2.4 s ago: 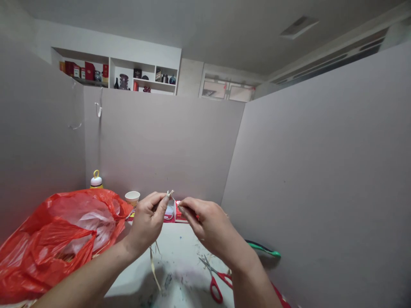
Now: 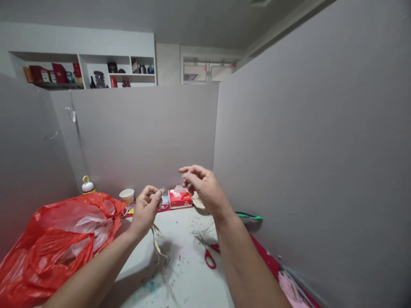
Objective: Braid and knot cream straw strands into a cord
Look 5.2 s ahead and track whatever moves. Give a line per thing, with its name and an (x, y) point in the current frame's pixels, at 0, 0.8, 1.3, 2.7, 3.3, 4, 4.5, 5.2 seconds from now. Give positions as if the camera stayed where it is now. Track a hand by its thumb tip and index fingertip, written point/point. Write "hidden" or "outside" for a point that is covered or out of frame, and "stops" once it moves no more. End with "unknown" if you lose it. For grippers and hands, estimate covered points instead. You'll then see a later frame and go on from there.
bundle of cream straw strands: (153, 228) (149, 242) (152, 257) (150, 263) (150, 265) (150, 269) (147, 267) (146, 260)
left hand: (163, 191)/(160, 195) (149, 204)/(148, 209) (157, 213)/(157, 215) (159, 222)/(162, 227) (163, 226)/(164, 235) (162, 225)/(165, 235) (161, 222)/(164, 231) (162, 224)/(163, 232)
right hand: (185, 176)/(189, 181) (155, 192)/(159, 198) (160, 207)/(161, 213) (160, 223)/(162, 223) (166, 211)/(169, 217) (160, 222)/(160, 222) (160, 223)/(159, 221) (164, 215)/(165, 221)

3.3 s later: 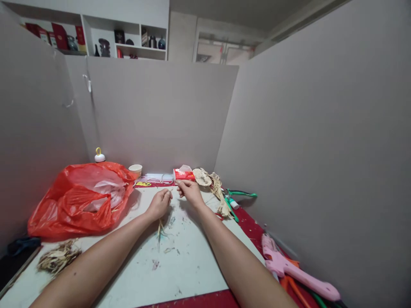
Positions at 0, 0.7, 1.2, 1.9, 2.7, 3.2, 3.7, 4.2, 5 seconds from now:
bundle of cream straw strands: (161, 220) (160, 223) (158, 221) (157, 215) (160, 215) (157, 213) (160, 213) (161, 213) (162, 209)
left hand: (172, 192)/(172, 199) (172, 191)/(173, 199) (172, 188)/(173, 196) (173, 189)/(173, 196) (174, 188)/(174, 195) (171, 189)/(170, 196) (180, 197)/(177, 203) (169, 183)/(169, 190) (177, 185)/(176, 190)
right hand: (176, 180)/(177, 186) (170, 188)/(169, 190) (170, 188)/(169, 188) (174, 183)/(174, 188) (176, 182)/(174, 183) (177, 192)/(179, 196) (179, 191)/(182, 196) (173, 187)/(174, 192) (178, 184)/(180, 190)

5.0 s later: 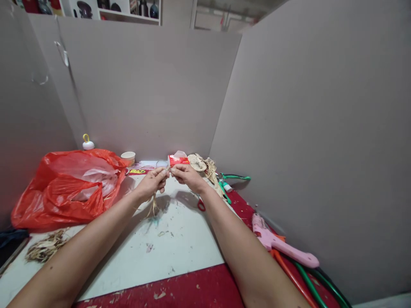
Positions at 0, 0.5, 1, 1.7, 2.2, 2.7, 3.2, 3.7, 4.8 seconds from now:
left hand: (169, 171)/(168, 177) (167, 178)/(166, 184) (168, 169)/(166, 177) (163, 170)/(163, 176) (164, 171)/(163, 170) (170, 183)/(171, 182) (169, 179)/(167, 183) (168, 178)/(167, 183) (166, 178)/(164, 182)
right hand: (170, 170)/(173, 176) (167, 175)/(170, 180) (168, 173)/(169, 177) (162, 173)/(163, 177) (163, 175)/(164, 176) (169, 181)/(171, 183) (170, 178)/(172, 180) (167, 175)/(168, 175) (165, 179)/(171, 178)

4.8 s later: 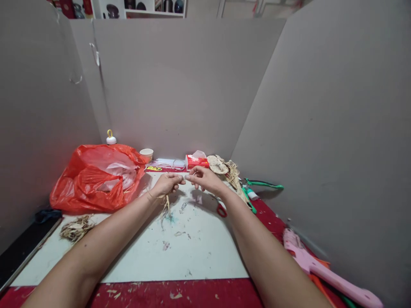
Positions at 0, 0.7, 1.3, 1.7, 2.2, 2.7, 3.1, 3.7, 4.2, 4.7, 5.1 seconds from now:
left hand: (185, 177)/(183, 181) (189, 181)/(186, 185) (191, 184)/(186, 187) (189, 184)/(188, 187) (191, 189)/(189, 192) (190, 191)/(189, 191) (191, 189)/(188, 189) (191, 187)/(188, 190) (191, 184)/(188, 189) (189, 183)/(185, 184) (189, 183)/(187, 183)
right hand: (185, 178)/(190, 177) (186, 176)/(190, 181) (187, 178)/(190, 184) (188, 179)/(191, 184) (186, 183)/(192, 188) (185, 179)/(189, 184) (188, 185)/(193, 189) (190, 182)/(195, 187) (190, 189)/(191, 187) (188, 184)/(189, 185) (192, 180)/(192, 180)

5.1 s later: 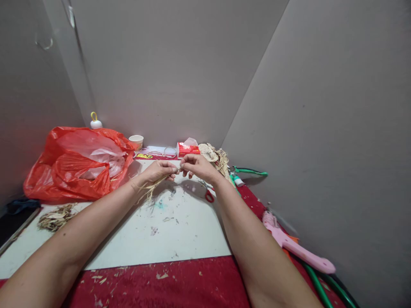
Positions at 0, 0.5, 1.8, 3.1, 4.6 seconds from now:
bundle of cream straw strands: (156, 184) (156, 184) (169, 180) (164, 168) (170, 179)
left hand: (178, 170)/(176, 170) (178, 168)/(177, 170) (180, 165)/(177, 168) (179, 159)/(173, 160) (177, 167)/(175, 163)
right hand: (181, 167)/(182, 167) (177, 166)/(181, 169) (176, 161)/(178, 164) stops

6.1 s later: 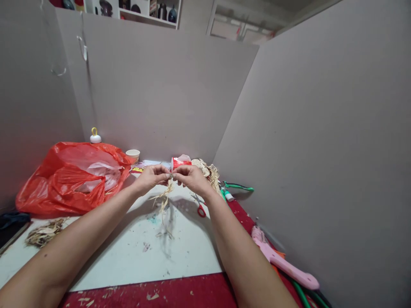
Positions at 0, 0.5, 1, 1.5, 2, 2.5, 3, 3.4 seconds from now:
bundle of cream straw strands: (166, 191) (166, 192) (165, 190) (166, 192) (165, 191) (158, 182) (161, 190) (169, 175)
right hand: (172, 175)/(173, 178) (175, 175)/(175, 177) (181, 170)/(178, 171) (171, 173)/(173, 176) (171, 174)/(173, 178) (171, 175)/(169, 180) (173, 169)/(172, 166) (173, 174)/(172, 173)

